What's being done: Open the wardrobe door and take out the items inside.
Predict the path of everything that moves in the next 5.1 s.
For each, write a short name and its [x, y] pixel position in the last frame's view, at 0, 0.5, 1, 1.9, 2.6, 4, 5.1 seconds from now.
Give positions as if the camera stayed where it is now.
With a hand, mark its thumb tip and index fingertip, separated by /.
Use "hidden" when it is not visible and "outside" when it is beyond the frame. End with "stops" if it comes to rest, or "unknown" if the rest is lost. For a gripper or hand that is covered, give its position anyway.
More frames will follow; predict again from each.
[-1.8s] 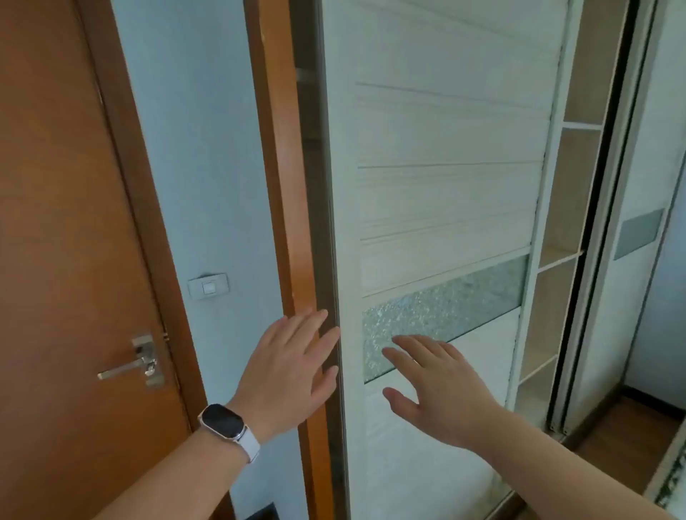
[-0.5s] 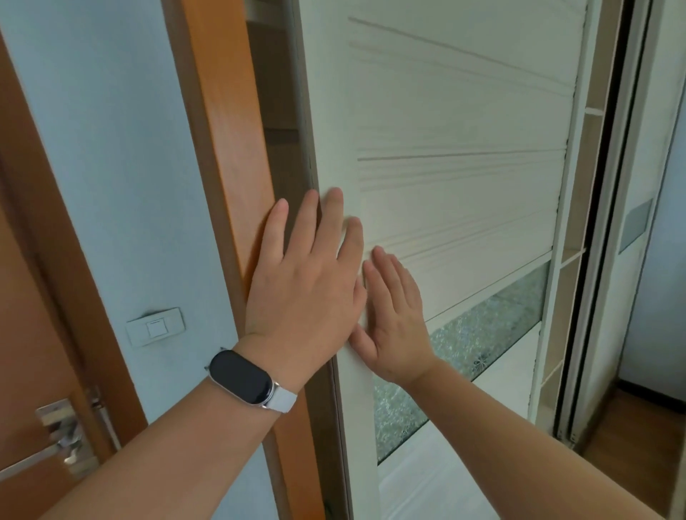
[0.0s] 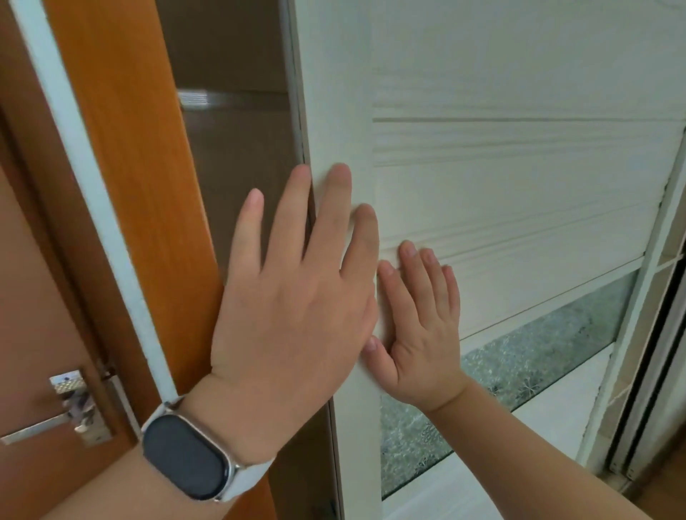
white sliding wardrobe door: [504, 252] [580, 228] [629, 205] [639, 201] [679, 196] outside [574, 367]
left hand: [375, 264]/[353, 201] [452, 239]/[445, 197] [527, 223]/[527, 184] [593, 208]/[592, 177] [632, 199]/[631, 172] [608, 245]/[609, 222] [411, 424]/[401, 405]
right hand: [366, 320]/[390, 252] [455, 293]/[470, 237] [531, 267]/[540, 220] [581, 244]/[591, 203] [622, 234]/[622, 201] [649, 249]/[651, 228] [444, 403]/[437, 393]

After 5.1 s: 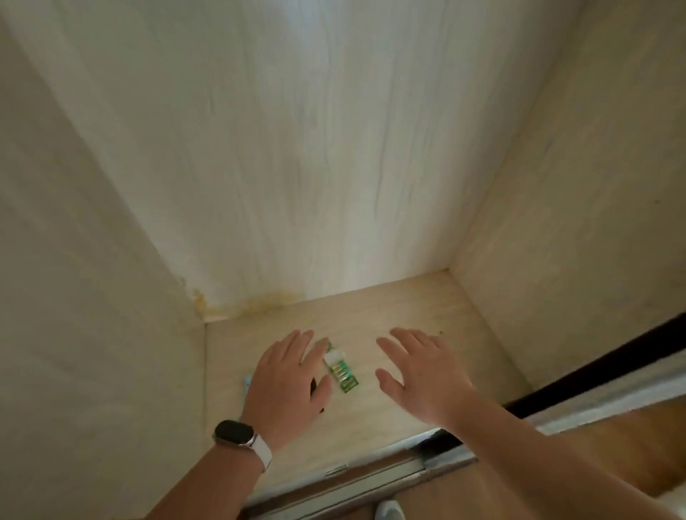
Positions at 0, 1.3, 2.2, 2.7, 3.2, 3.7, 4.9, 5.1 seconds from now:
light blue box: [248, 383] [248, 383] [272, 389] [278, 390] [296, 382] [297, 375] [260, 398] [258, 401]
green battery pack: [339, 367] [339, 367] [332, 364] [334, 368] [330, 363] [309, 375] [264, 399] [265, 403]
left hand: [325, 379]/[323, 348] [272, 416]/[259, 405] [275, 411]/[255, 401] [274, 408]/[262, 404] [296, 400]/[285, 396] [294, 388]/[300, 388] [261, 404]/[264, 406] [263, 406]/[265, 409]
right hand: [378, 369]/[380, 342] [342, 389]/[350, 379] [335, 388]/[347, 375] [338, 382]/[341, 374] [334, 380]/[337, 372] [313, 393]/[316, 385] [301, 404]/[315, 388] [296, 407]/[314, 384]

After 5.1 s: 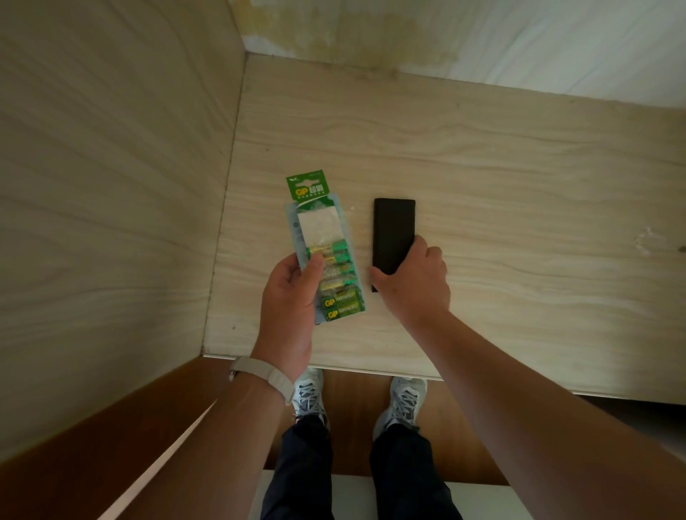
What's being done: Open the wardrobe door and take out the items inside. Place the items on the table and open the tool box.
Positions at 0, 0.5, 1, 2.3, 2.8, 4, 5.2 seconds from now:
green battery pack: [326, 246] [319, 248] [339, 236] hidden hidden hidden hidden
black tool case sleeve: [393, 244] [386, 246] [439, 262] hidden hidden hidden hidden
right hand: [372, 267]/[413, 241] [379, 267]/[401, 242] [437, 288]/[454, 260] unknown

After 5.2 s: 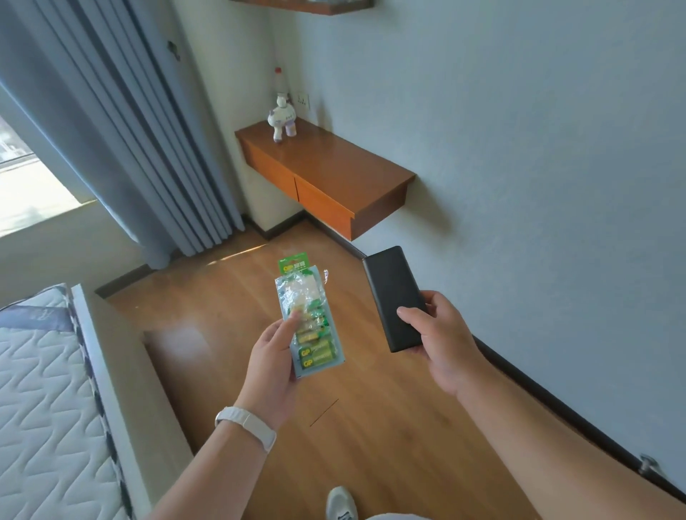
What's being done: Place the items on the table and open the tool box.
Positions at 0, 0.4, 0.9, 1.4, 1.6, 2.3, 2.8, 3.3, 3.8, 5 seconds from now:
light blue box: [307, 322] [261, 260] [263, 188] [272, 154] [269, 149] [263, 123] [293, 124] [309, 126] [318, 125] [309, 124]
green battery pack: [308, 312] [258, 247] [264, 175] [272, 141] [269, 137] [262, 112] [294, 113] [311, 115] [318, 113] [310, 107]
black tool case sleeve: [396, 298] [333, 236] [310, 166] [313, 144] [310, 141] [300, 126] [327, 147] [340, 166] [339, 168] [334, 150]
left hand: [300, 314]/[305, 316] [255, 251]/[262, 257] [260, 177]/[263, 190] [268, 145]/[271, 154] [264, 142]/[268, 149] [260, 113]/[265, 124] [292, 116]/[294, 124] [308, 117]/[310, 125] [317, 116]/[319, 124] [307, 119]/[311, 124]
right hand: [400, 309]/[402, 295] [335, 241]/[341, 237] [311, 167]/[315, 168] [314, 145]/[318, 145] [310, 142]/[315, 142] [297, 126]/[303, 126] [323, 150]/[327, 146] [334, 166]/[341, 167] [333, 166]/[338, 172] [309, 117]/[313, 117]

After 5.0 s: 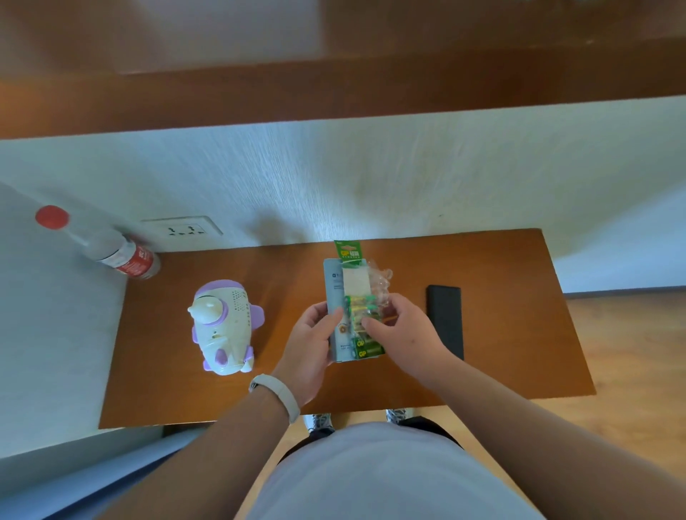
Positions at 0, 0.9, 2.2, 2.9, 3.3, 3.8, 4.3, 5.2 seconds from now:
light blue box: [339, 309] [338, 317] [344, 333] stops
green battery pack: [360, 300] [381, 308] [394, 300] stops
black tool case sleeve: [446, 321] [446, 321] [445, 319] [466, 317] [466, 309] [427, 310] [382, 324] [341, 301]
black screwdriver bit tray: hidden hidden hidden hidden hidden hidden [360, 263] [313, 239]
left hand: [339, 310]/[344, 306] [331, 317]/[331, 312] [398, 337]/[393, 313] [452, 315]/[445, 304] [454, 304]/[447, 293] [405, 292]/[404, 293] [368, 304]/[357, 287] [306, 248]/[315, 246]
right hand: [361, 314]/[369, 305] [382, 321]/[388, 316] [427, 332]/[459, 324] [458, 323]/[467, 315] [459, 316]/[463, 304] [429, 294]/[423, 302] [378, 308]/[371, 294] [354, 311]/[360, 319]

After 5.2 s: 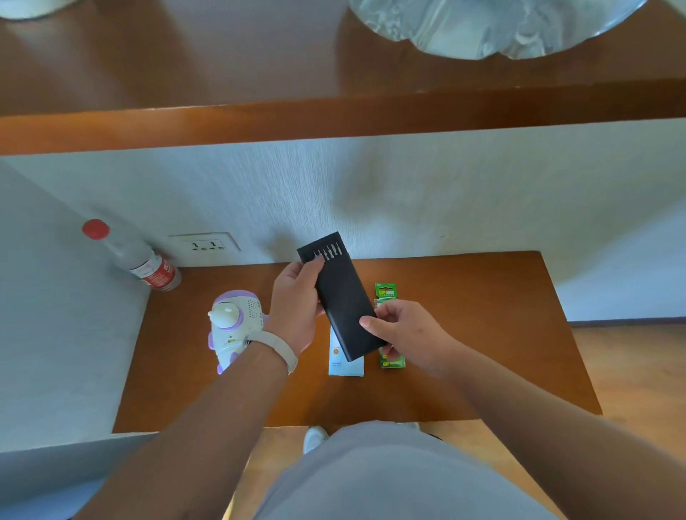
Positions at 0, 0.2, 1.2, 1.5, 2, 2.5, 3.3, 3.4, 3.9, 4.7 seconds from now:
black tool case sleeve: [348, 307] [355, 305] [367, 307] [381, 324] [393, 345] [436, 351] [474, 330] [475, 330] [477, 315] hidden
black screwdriver bit tray: [324, 251] [324, 253] [316, 255] [314, 273] [338, 276] [321, 271] [392, 310] [394, 310] [404, 306] [386, 322]
left hand: [317, 258]/[325, 257] [319, 258]/[321, 254] [321, 265]/[328, 259] [311, 268]/[315, 261] [348, 291]/[347, 283] [327, 276]/[324, 266] [392, 315]/[393, 301] [395, 315]/[394, 300] [405, 309]/[407, 292] [392, 327]/[389, 302]
right hand: [360, 317]/[366, 326] [375, 307]/[373, 313] [377, 310]/[383, 319] [391, 325]/[398, 335] [383, 328]/[385, 330] [426, 340]/[434, 344] [468, 344]/[469, 336] [466, 344]/[467, 332] [453, 311]/[449, 297] [385, 311]/[378, 297]

